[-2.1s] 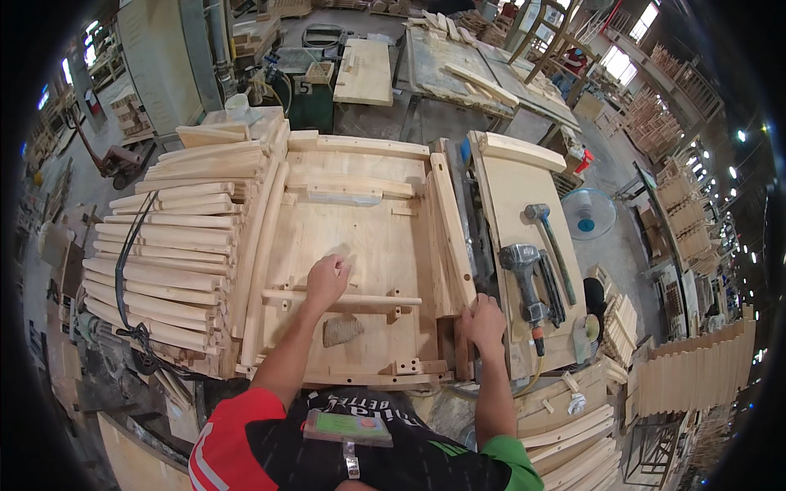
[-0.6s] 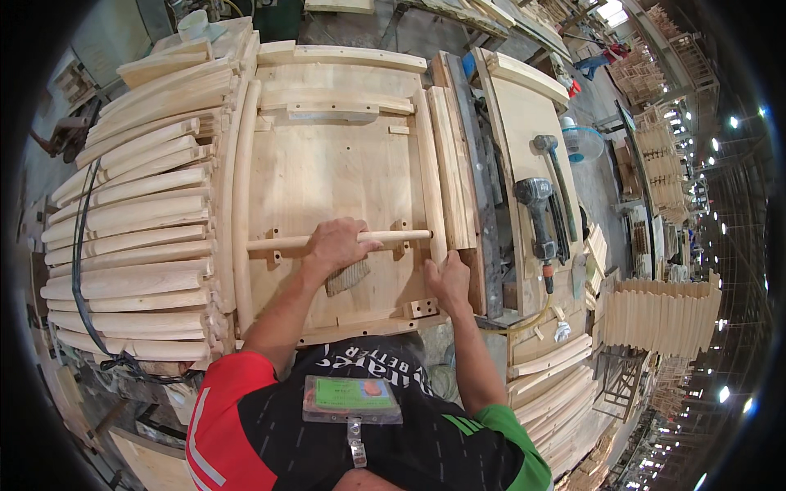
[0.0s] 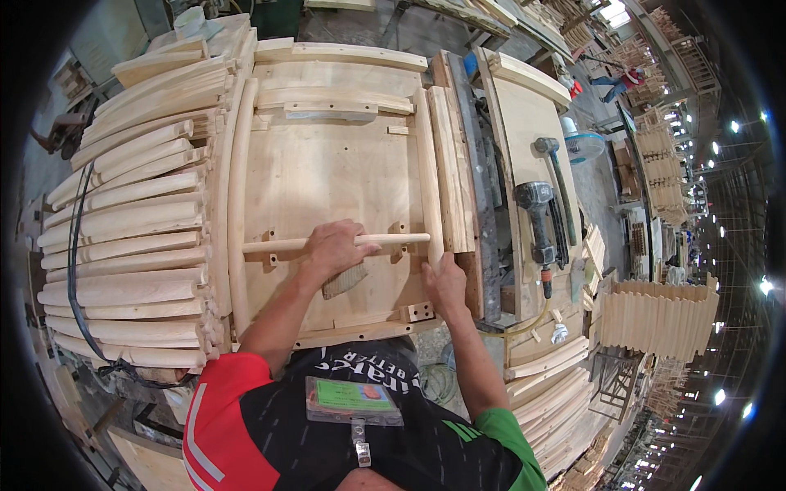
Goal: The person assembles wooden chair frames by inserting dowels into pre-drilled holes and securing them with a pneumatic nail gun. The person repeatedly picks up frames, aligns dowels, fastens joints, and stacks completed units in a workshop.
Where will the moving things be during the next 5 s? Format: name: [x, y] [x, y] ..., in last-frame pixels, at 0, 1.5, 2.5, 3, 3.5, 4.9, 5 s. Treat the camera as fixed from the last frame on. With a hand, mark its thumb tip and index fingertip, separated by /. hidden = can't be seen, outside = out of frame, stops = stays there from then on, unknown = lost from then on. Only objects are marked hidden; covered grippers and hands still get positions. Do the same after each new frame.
left hand: [378, 250]/[359, 240] [388, 111]/[384, 94] [388, 113]/[384, 95] [387, 112]/[381, 94] [386, 111]/[380, 94] [351, 118]/[331, 87] [351, 117]/[331, 85]
right hand: [424, 265]/[440, 262] [427, 274]/[439, 273] [428, 276]/[439, 271] [428, 278]/[442, 284] [431, 279]/[442, 286] [425, 282]/[437, 285] [425, 282]/[436, 284]

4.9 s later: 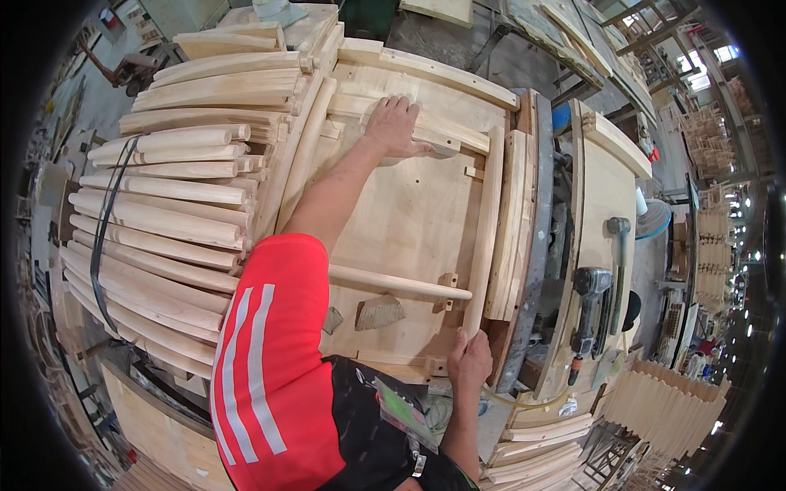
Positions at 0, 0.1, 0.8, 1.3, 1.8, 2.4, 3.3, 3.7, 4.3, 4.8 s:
pneumatic nail gun: [589, 308] [589, 308] [589, 308] [589, 308] [591, 293] [584, 299] [462, 337] [455, 340] [327, 282] [319, 277]
left hand: [429, 146]/[414, 106] [429, 144]/[414, 104] [428, 144]/[412, 106] [431, 138]/[413, 101] [438, 277]/[430, 249] [446, 286]/[435, 266] [427, 313]/[441, 326] [419, 320]/[435, 329] [294, 293]/[327, 284] [291, 289]/[319, 276]
right hand: [460, 334]/[470, 339] [460, 334]/[470, 339] [457, 336]/[468, 340] [591, 337]/[609, 332] [584, 305]/[599, 295] [570, 317]/[594, 296] [446, 366]/[472, 341] [444, 377]/[466, 344] [378, 300]/[335, 280] [369, 294]/[338, 278]

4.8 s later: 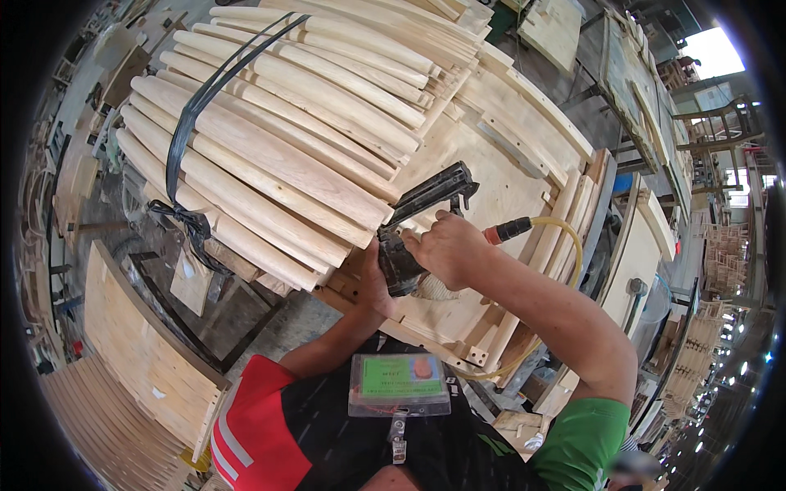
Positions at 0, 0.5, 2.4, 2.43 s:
pneumatic nail gun: [421, 230] [462, 274] [606, 364] [606, 364]
round wooden dowel: [443, 250] [443, 250] [504, 263] [505, 265]
long wooden chair leg: [544, 248] [544, 248] [603, 297] [607, 295]
curved wooden crossbar: [511, 128] [511, 128] [573, 121] [573, 116]
left hand: [369, 234]/[401, 232] [408, 262]/[416, 265] [384, 256]/[383, 202] [386, 260]/[383, 206]
right hand: [447, 264]/[422, 240] [479, 318]/[467, 275] [553, 353]/[559, 348] [558, 356]/[563, 352]

